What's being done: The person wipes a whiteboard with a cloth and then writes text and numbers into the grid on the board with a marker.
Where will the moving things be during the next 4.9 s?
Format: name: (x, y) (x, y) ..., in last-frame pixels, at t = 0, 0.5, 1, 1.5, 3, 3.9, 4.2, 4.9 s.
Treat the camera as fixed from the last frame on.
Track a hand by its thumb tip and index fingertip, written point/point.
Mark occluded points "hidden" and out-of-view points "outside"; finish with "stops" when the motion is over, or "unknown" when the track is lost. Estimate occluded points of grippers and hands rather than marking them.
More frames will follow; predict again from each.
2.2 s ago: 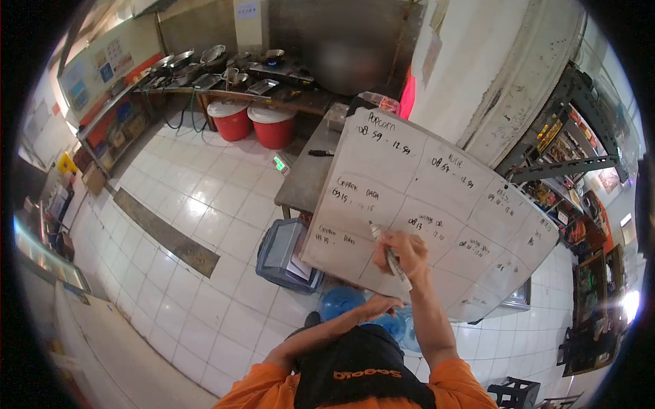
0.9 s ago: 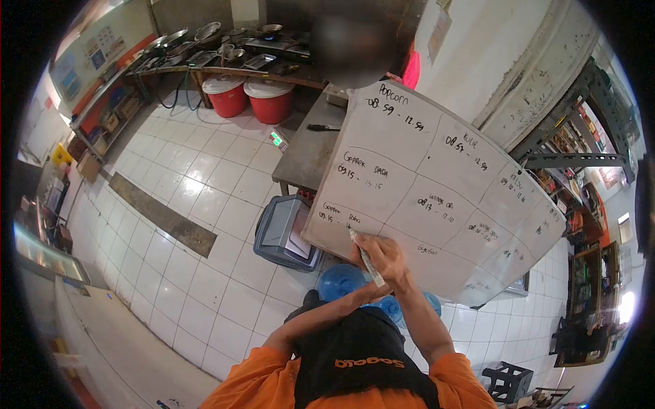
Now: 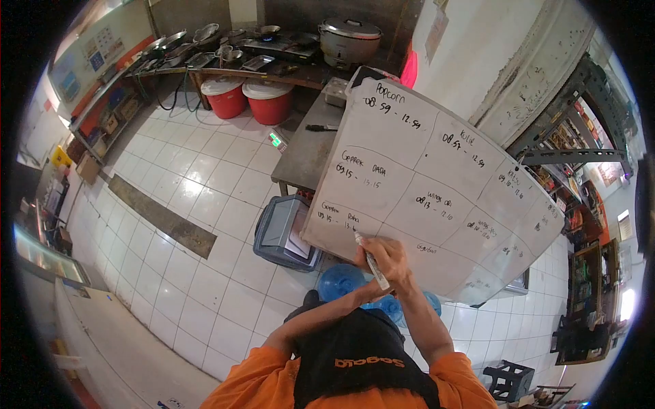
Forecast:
white marker pen: (372, 264) (374, 262) (386, 269) (497, 290) (526, 288) (529, 291) (533, 291) (546, 314)
whiteboard with grid: (425, 192) (425, 193) (422, 204) (425, 205) (436, 208) stops
left hand: (403, 283)/(403, 279) (403, 283)/(403, 280) (399, 281)/(399, 279) (400, 280)/(395, 283) (396, 289)/(390, 286) (401, 289)/(399, 286) (403, 289)/(402, 285) (399, 289)/(395, 287)
right hand: (363, 249)/(367, 244) (367, 246)/(370, 244) (375, 261)/(379, 251) (503, 276)/(500, 273) (525, 272)/(528, 274) (532, 273)/(530, 281) (537, 278)/(536, 276) (555, 303)/(555, 289)

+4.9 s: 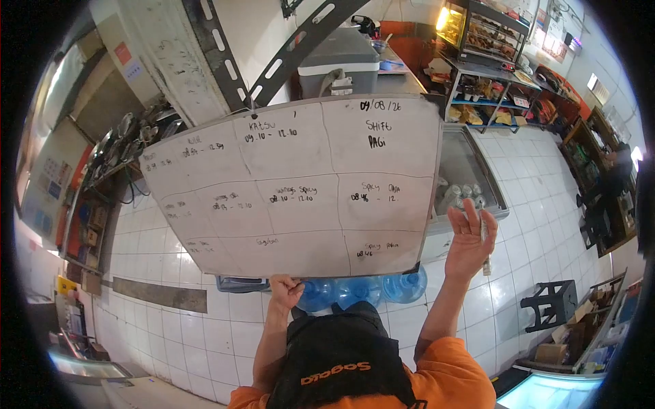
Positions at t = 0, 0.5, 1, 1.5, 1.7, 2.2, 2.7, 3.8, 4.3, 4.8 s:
white marker pen: (485, 256) (485, 244) (466, 245) (424, 239) (423, 239) (426, 237) (413, 276) (410, 282) (413, 281) (417, 279)
left hand: (290, 282)/(286, 282) (290, 284)/(285, 285) (290, 283)/(285, 284) (290, 282)/(293, 276) (285, 283)/(292, 275) (290, 283)/(293, 274) (289, 284)/(285, 282) (288, 280)/(296, 267) stops
right hand: (495, 233)/(485, 212) (472, 231)/(485, 232) (481, 241)/(461, 217) (414, 211)/(420, 220) (411, 210)/(417, 220) (416, 211)/(421, 222) (405, 251)/(408, 258) (399, 261)/(403, 265) (402, 261)/(406, 265) (407, 262)/(409, 262)

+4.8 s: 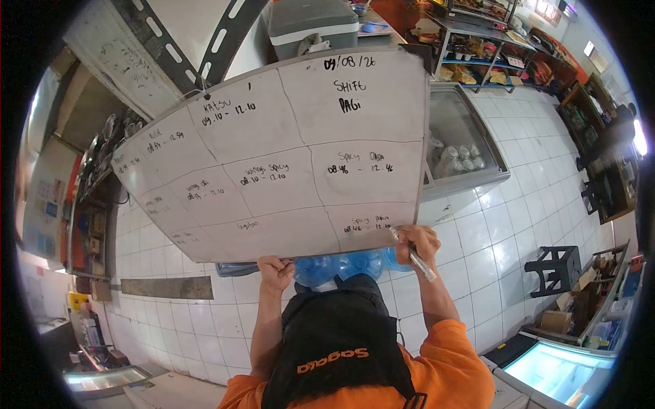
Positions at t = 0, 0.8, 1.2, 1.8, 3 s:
white marker pen: (413, 255) (416, 257) (429, 253) (408, 280) (295, 331)
whiteboard with grid: (267, 168) (266, 166) (266, 164) (271, 150) (271, 150)
left hand: (278, 262)/(282, 249) (279, 262)/(283, 249) (281, 259)/(282, 250) (281, 236)/(284, 221) (258, 334)/(258, 325)
right hand: (400, 235)/(403, 236) (404, 236)/(405, 238) (424, 235)/(421, 234) (400, 262)/(393, 265) (276, 336)/(274, 333)

